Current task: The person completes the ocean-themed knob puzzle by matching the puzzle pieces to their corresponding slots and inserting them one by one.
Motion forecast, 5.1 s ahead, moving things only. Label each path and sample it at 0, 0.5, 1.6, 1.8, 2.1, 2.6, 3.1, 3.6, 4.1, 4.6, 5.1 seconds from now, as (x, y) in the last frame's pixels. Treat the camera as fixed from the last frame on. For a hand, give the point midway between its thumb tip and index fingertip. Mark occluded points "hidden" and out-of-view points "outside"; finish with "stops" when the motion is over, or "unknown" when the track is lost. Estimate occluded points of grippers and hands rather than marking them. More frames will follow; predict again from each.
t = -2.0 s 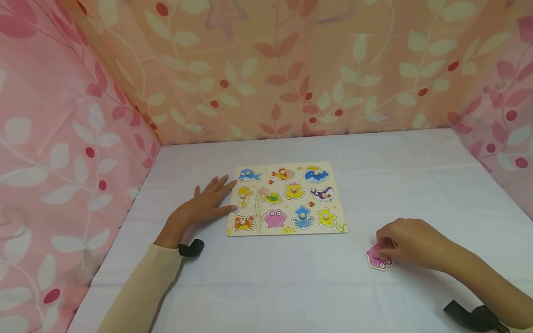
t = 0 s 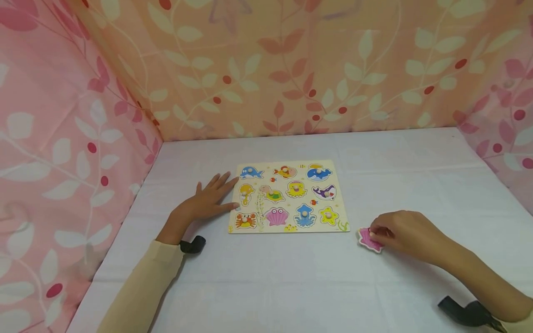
pink shell puzzle piece: (371, 239) (357, 226) (313, 216) (305, 216) (293, 217) (280, 218) (275, 218) stops
right hand: (371, 241) (356, 228) (313, 217) (303, 216) (290, 217) (278, 218) (273, 219) stops

